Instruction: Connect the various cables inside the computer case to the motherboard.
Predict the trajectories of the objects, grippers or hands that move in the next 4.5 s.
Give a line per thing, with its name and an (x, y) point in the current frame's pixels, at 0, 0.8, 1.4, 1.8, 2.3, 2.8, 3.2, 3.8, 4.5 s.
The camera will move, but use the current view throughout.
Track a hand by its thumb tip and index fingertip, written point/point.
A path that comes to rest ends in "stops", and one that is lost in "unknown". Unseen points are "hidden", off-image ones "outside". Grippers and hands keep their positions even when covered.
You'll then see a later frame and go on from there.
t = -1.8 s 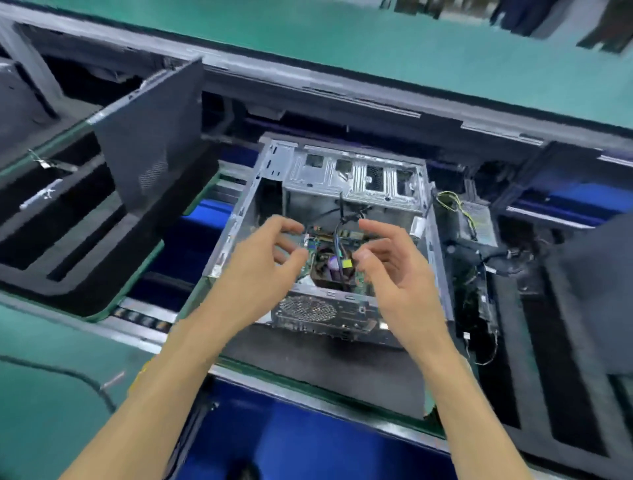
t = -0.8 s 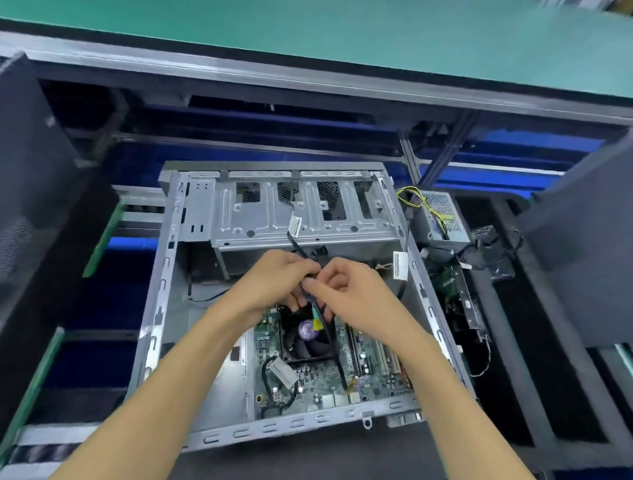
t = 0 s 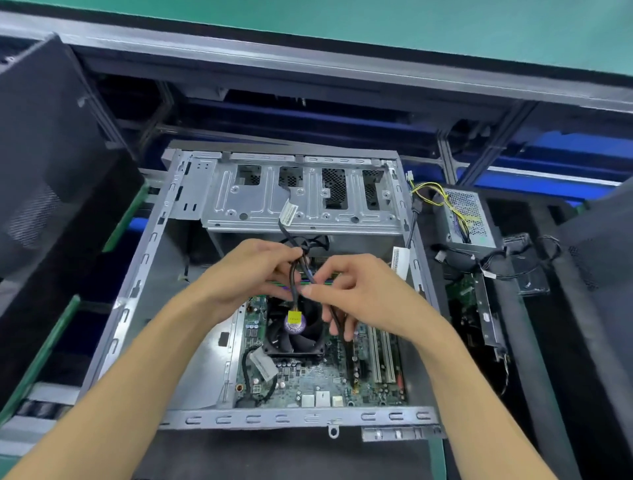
black cable bundle with yellow and green connectors: (309, 282) (316, 290) (327, 285) (317, 298) (323, 291) (326, 283) (333, 273) (334, 287) (333, 286)
thin black cable with white tag: (288, 216) (293, 215) (291, 215) (290, 219) (289, 222) (284, 220) (287, 217) (291, 209) (288, 259)
left hand: (302, 250)/(309, 268) (295, 253)/(315, 226) (295, 255)/(297, 259) (293, 241)/(295, 253) (285, 247)/(301, 258) (299, 247)/(303, 260) (313, 259)/(321, 270) (283, 208)/(286, 207) (288, 270)/(293, 265)
right hand: (303, 287)/(314, 294) (299, 282)/(315, 297) (320, 262)/(306, 287) (301, 289)/(307, 299) (315, 258)/(309, 260) (327, 266)/(312, 260) (308, 279)/(314, 273) (308, 264)/(306, 276) (324, 269)/(315, 263)

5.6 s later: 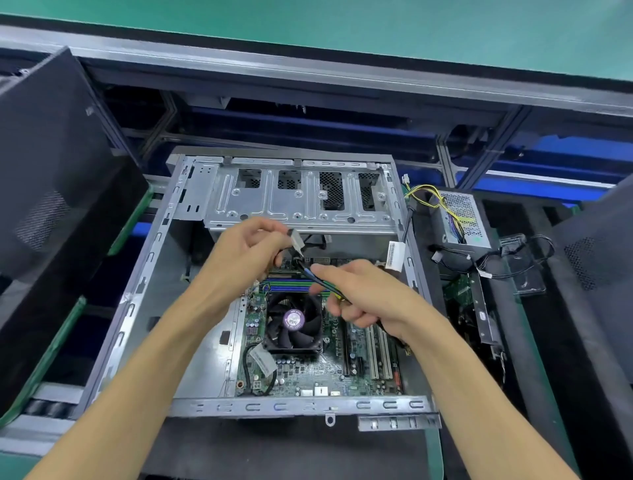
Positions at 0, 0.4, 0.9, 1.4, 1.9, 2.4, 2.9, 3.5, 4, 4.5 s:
black cable bundle with yellow and green connectors: (331, 288) (338, 275) (337, 284) (340, 277) (337, 280) (334, 281) (333, 308) (332, 301) (348, 269) (330, 272)
thin black cable with white tag: (296, 241) (288, 272) (298, 242) (304, 251) (295, 252) (296, 257) (308, 244) (232, 158) (269, 260) (282, 227)
left hand: (291, 238)/(292, 237) (289, 287)/(284, 301) (303, 235)/(319, 223) (306, 252)/(322, 241) (311, 258)/(304, 271) (316, 244)/(316, 225) (329, 240)/(330, 243) (267, 160)/(272, 168) (308, 297)/(326, 282) (296, 222)/(325, 220)
right hand: (311, 266)/(311, 288) (322, 249)/(301, 267) (319, 263)/(312, 283) (332, 268)/(335, 282) (313, 262)/(311, 290) (310, 262)/(293, 280) (303, 281)/(298, 314) (307, 270)/(293, 297) (316, 245)/(312, 262) (314, 261)/(302, 290)

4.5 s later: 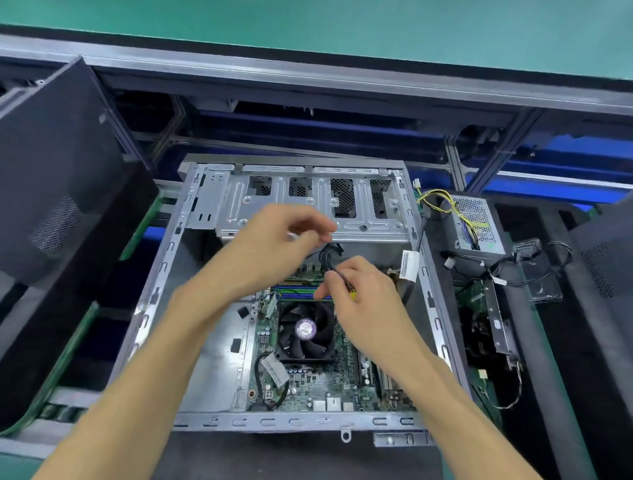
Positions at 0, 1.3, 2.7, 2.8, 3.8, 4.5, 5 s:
black cable bundle with yellow and green connectors: (343, 282) (363, 279) (344, 299) (344, 300) (311, 344) (314, 338) (314, 338)
thin black cable with white tag: (295, 238) (343, 257) (282, 278) (279, 279) (325, 262) (323, 264) (332, 264)
black SATA cable with white label: (409, 265) (409, 265) (409, 265) (409, 265) (409, 265) (437, 261) (432, 266)
left hand: (309, 232)/(338, 230) (315, 283)/(319, 293) (305, 230)/(333, 217) (303, 223)/(328, 211) (371, 275)/(370, 277) (381, 262)/(370, 278) (383, 270)/(377, 281)
right hand: (327, 271)/(315, 300) (362, 255)/(339, 251) (331, 291)/(300, 286) (328, 291)/(296, 289) (321, 331)/(319, 334) (429, 253)/(432, 240) (426, 253)/(429, 245)

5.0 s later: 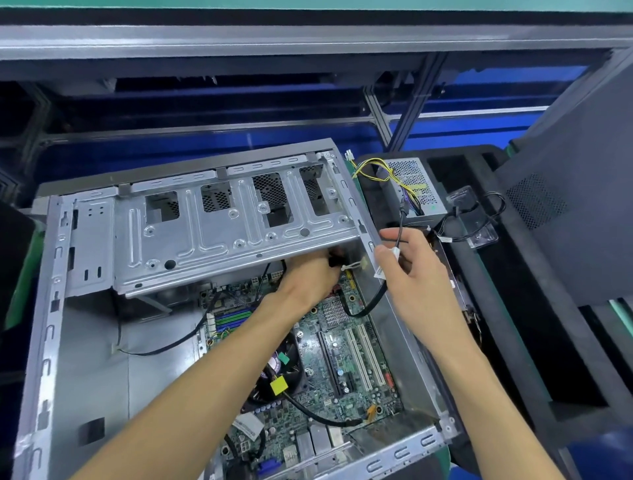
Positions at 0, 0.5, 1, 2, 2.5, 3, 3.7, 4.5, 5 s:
thin black cable with white tag: (280, 269) (284, 268) (285, 266) (285, 268) (285, 266) (283, 265) hidden hidden (306, 298)
black SATA cable with white label: (388, 259) (387, 260) (387, 261) (386, 261) (386, 261) (386, 262) (386, 262) (379, 272) (369, 262)
left hand: (336, 263)/(332, 274) (340, 259)/(339, 261) (339, 263)/(341, 258) (341, 261)/(348, 257) (340, 257)/(345, 252) (341, 258)/(346, 261) (338, 251)/(337, 242) (308, 280)/(334, 262) (285, 377)/(292, 361)
right hand: (379, 246)/(380, 235) (379, 245)/(381, 236) (380, 244)/(381, 236) (379, 245)/(382, 236) (379, 245)/(382, 236) (378, 244)/(381, 237) (379, 244)/(381, 237) (385, 238)/(378, 241) (395, 242)/(419, 225)

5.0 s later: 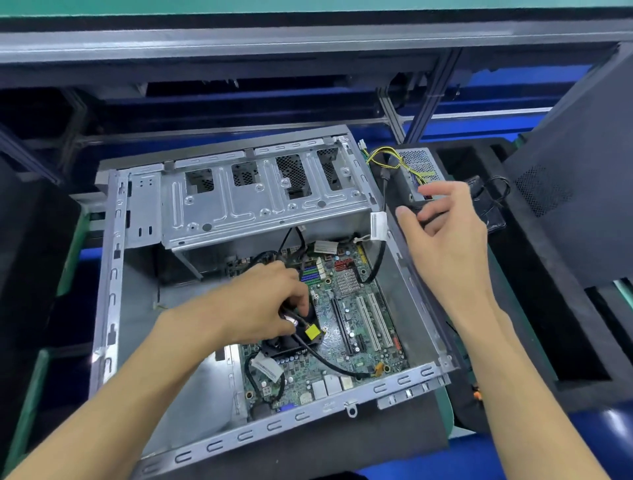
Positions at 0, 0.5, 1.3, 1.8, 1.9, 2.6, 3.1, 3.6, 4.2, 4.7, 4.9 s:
black cable bundle with yellow and green connectors: (302, 325) (278, 287) (274, 280) (300, 334) (301, 336) (304, 337) (302, 335) (293, 320) stops
black SATA cable with white label: (378, 226) (375, 234) (387, 224) (392, 249) (390, 260) stops
left hand: (302, 326)/(309, 313) (290, 235)/(298, 232) (305, 238)/(312, 226) (358, 249)/(356, 251) (363, 252)/(363, 254) (364, 244)/(356, 246) (368, 239)/(363, 233) (356, 240)/(345, 248) (359, 244)/(353, 237) stops
right hand: (401, 206)/(422, 192) (370, 227)/(364, 229) (383, 218)/(389, 206) (405, 227)/(388, 227) (402, 233)/(387, 235) (401, 236)/(388, 240) stops

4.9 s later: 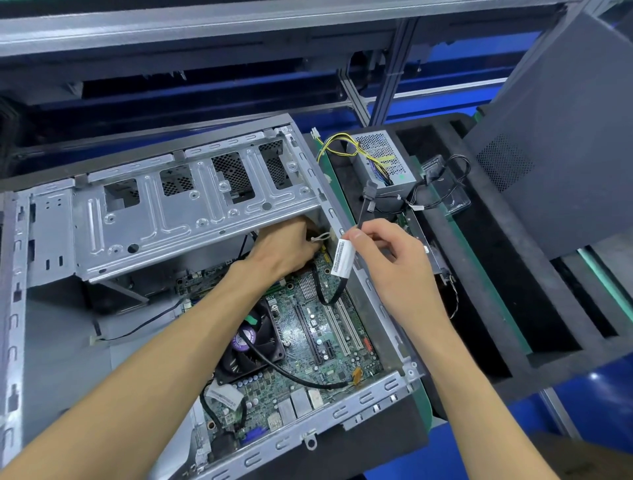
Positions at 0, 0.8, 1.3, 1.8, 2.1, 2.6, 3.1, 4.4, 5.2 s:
black cable bundle with yellow and green connectors: (247, 338) (249, 337) (250, 337) (250, 336) (252, 334) (247, 340) (247, 340) (245, 322) (223, 314)
black SATA cable with white label: (343, 258) (343, 259) (343, 259) (343, 259) (341, 258) (334, 262) (280, 276) (307, 377) (279, 324)
left hand: (316, 238)/(312, 240) (318, 236)/(322, 227) (317, 240)/(317, 228) (318, 241)/(311, 242) (320, 239)/(315, 236) (317, 253)/(318, 238) (252, 252)/(269, 227) (221, 315)/(238, 279) (201, 299)/(209, 292)
right hand: (352, 233)/(342, 242) (351, 233)/(343, 242) (351, 233)/(343, 243) (349, 233)/(344, 244) (347, 233)/(341, 242) (339, 234)/(329, 228) (281, 271)/(272, 266) (310, 359)/(296, 381) (199, 275)/(208, 305)

